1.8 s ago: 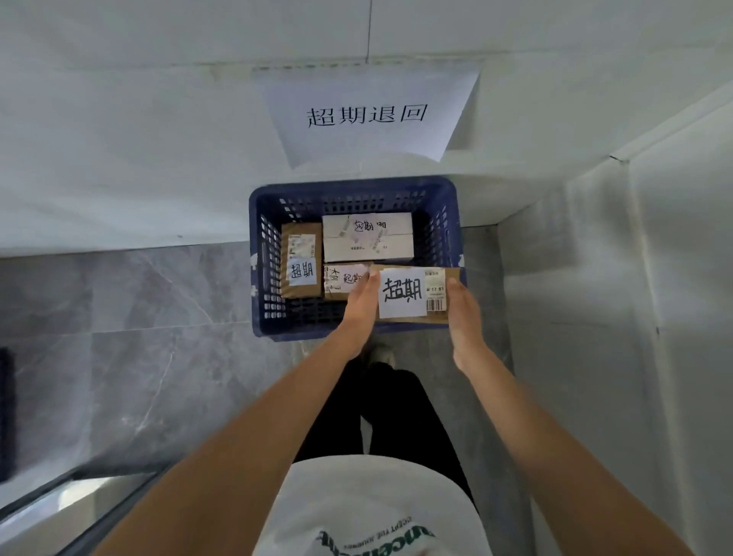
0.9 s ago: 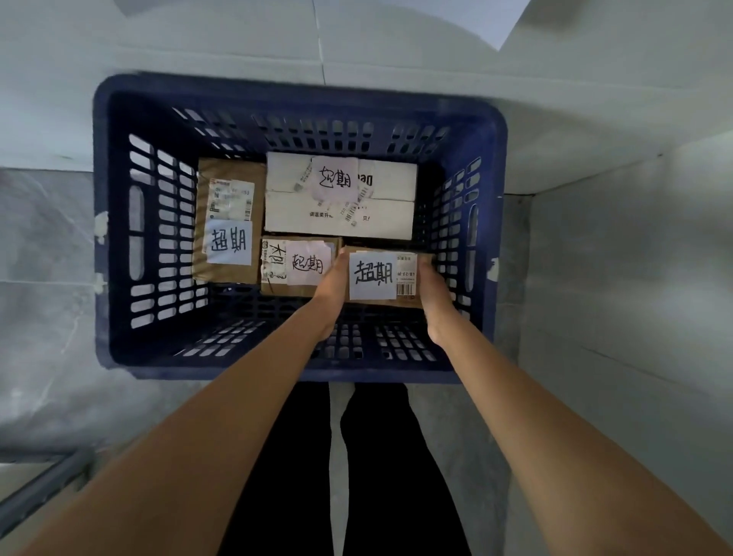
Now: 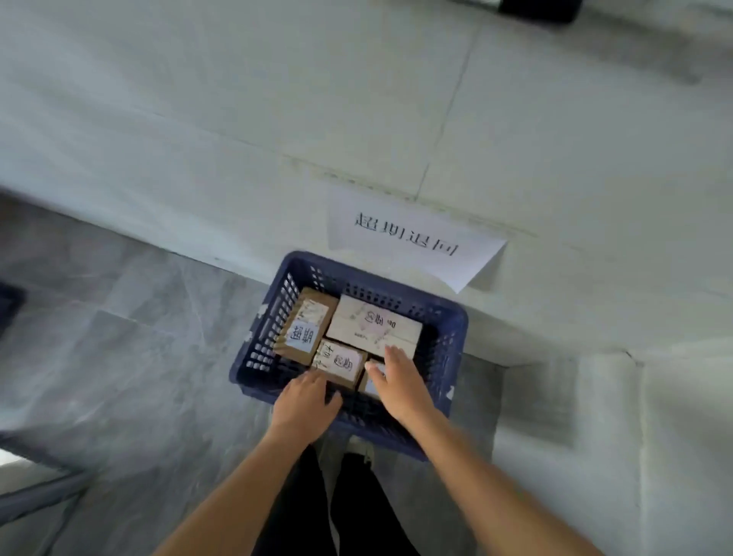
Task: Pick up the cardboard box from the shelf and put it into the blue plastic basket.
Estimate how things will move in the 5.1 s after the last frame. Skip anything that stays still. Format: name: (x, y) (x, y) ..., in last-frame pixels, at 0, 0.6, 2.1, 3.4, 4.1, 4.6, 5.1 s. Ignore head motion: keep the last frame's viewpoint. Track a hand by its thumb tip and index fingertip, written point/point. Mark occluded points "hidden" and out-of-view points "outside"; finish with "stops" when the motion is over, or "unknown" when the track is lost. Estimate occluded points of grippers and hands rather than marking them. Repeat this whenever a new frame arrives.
left hand: (339, 387)/(328, 368) outside unknown
right hand: (368, 361)/(388, 343) (37, 465)/(75, 397) unknown

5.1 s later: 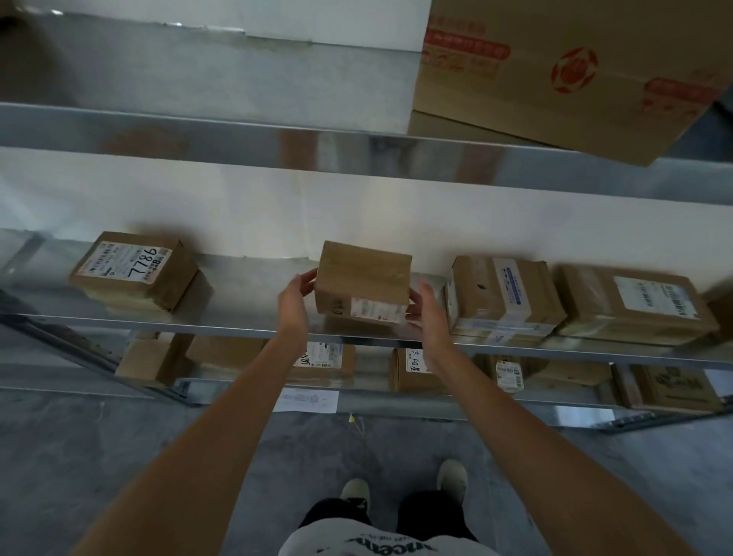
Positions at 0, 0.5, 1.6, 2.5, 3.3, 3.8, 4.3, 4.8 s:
small cardboard box marked 3644: (363, 283) (360, 290) (357, 287) (302, 284) (295, 279) stops
cardboard box with white and blue tape: (504, 297) (504, 297) (504, 297) (504, 297) (500, 297) (454, 293) (450, 286) (451, 285)
left hand: (298, 280)/(318, 274) (313, 274)/(326, 273) (318, 269)/(342, 273) (325, 309)/(289, 302) (462, 283)/(472, 295) (420, 288)/(432, 293) (395, 274)/(413, 276) (390, 265)/(414, 269)
right hand: (417, 282)/(398, 298) (406, 287)/(393, 297) (392, 287)/(374, 297) (346, 262)/(338, 279) (560, 287)/(557, 292) (509, 284)/(500, 286) (521, 266)/(495, 281) (528, 275)/(498, 283)

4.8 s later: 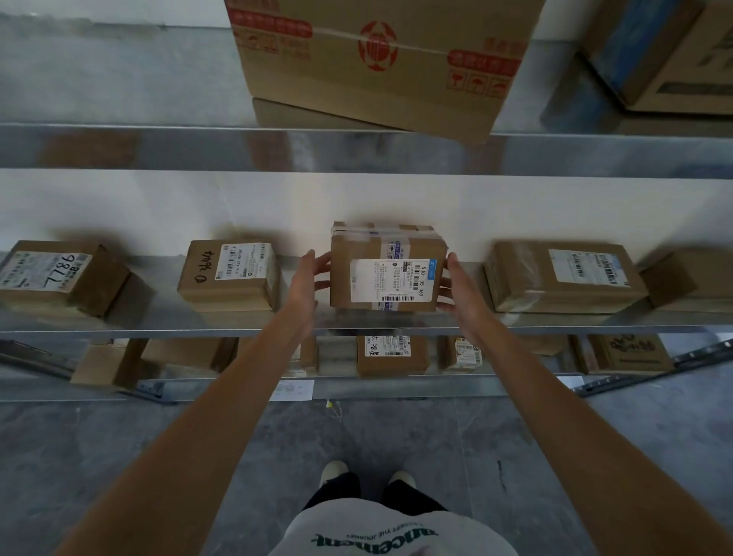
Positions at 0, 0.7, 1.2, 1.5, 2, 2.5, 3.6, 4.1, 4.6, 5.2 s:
cardboard box with white and blue tape: (387, 269) (379, 283) (372, 279) (351, 281) stops
wide cardboard box with shipping label: (565, 276) (565, 276) (565, 276) (565, 276) (560, 277) (553, 274) (502, 278) stops
long cardboard box with oval logo and handwritten label: (693, 279) (693, 279) (693, 279) (693, 279) (693, 279) (693, 279) (693, 279) (686, 285) (699, 264) (689, 276)
left hand: (310, 256)/(338, 258) (327, 273)/(341, 283) (365, 250)/(351, 229) (484, 279)/(479, 257) (524, 267)/(497, 278) (502, 291)/(505, 281) (708, 258)/(673, 229) (724, 272)/(699, 276) (718, 253)/(704, 255) (720, 261)/(684, 272)
right hand: (450, 256)/(427, 266) (428, 273)/(409, 285) (461, 289)/(460, 290) (557, 288)/(553, 282) (651, 270)/(634, 277) (634, 300)/(628, 282) outside outside outside outside

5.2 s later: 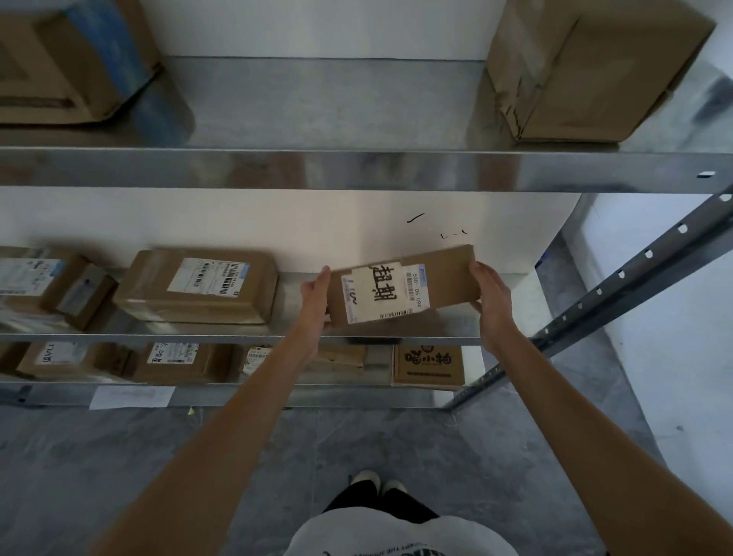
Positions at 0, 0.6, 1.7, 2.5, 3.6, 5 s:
long cardboard box with oval logo and handwritten label: (402, 285) (417, 308) (411, 293) (511, 381) outside outside
left hand: (328, 270)/(330, 282) (384, 316)/(401, 335) (325, 272)/(347, 298) (426, 318)/(443, 349) outside outside
right hand: (472, 264)/(469, 262) (434, 217)/(439, 229) (458, 259)/(477, 261) (602, 396)/(583, 399) outside outside

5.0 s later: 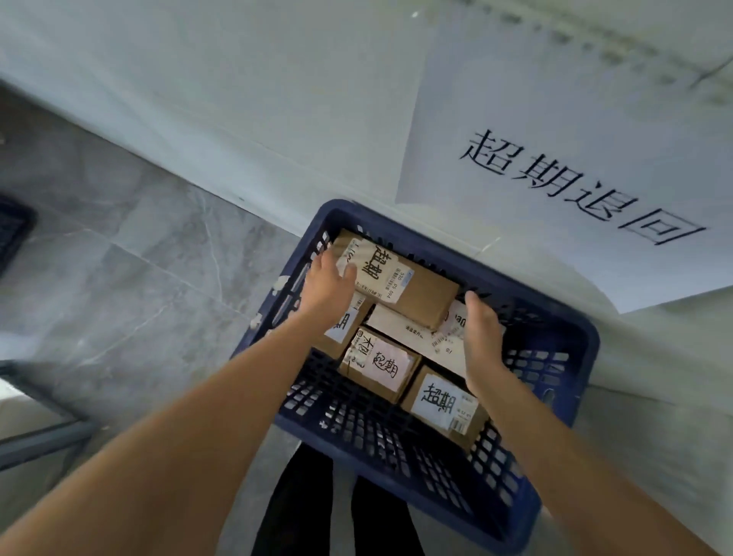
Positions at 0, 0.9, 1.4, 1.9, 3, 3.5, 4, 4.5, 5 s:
long cardboard box with oval logo and handwritten label: (395, 280) outside hidden hidden hidden hidden hidden hidden hidden
left hand: (354, 263)/(336, 247) outside unknown
right hand: (469, 294)/(461, 303) outside unknown

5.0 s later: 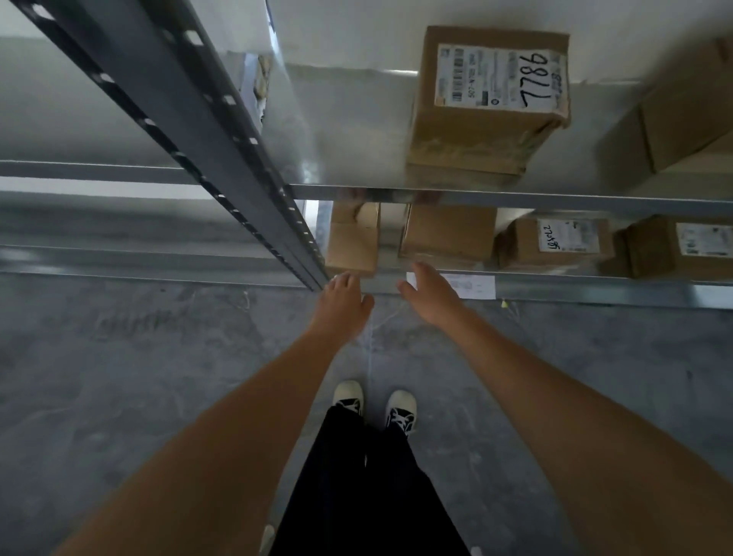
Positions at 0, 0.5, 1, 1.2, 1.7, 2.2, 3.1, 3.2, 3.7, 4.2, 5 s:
small torn cardboard box marked 7786: (353, 237) (353, 237) (364, 241) (372, 247) (376, 264) (366, 257) (358, 227) (359, 223) (358, 225) (363, 229) (363, 229)
square cardboard box with handwritten note: (449, 233) (449, 233) (449, 233) (449, 233) (449, 233) (449, 233) (449, 233) (449, 233) (449, 233) (450, 230) (461, 253)
left hand: (368, 293)/(356, 273) (351, 244)/(334, 235) (346, 250)/(343, 245) (343, 245)/(347, 243) (332, 252)/(346, 253) (328, 257)/(351, 264) (334, 233)/(353, 239) (341, 232)/(351, 235) (359, 223)/(348, 206) (414, 236)/(406, 239) (408, 233)/(421, 240)
right hand: (398, 281)/(411, 264) (381, 255)/(394, 253) (383, 247)/(386, 250) (389, 229)/(390, 232) (401, 234)/(396, 241) (391, 243)/(385, 254) (376, 253)/(376, 235) (373, 253)/(377, 239) (414, 238)/(410, 234) (492, 244)/(484, 255) (541, 234)/(502, 239)

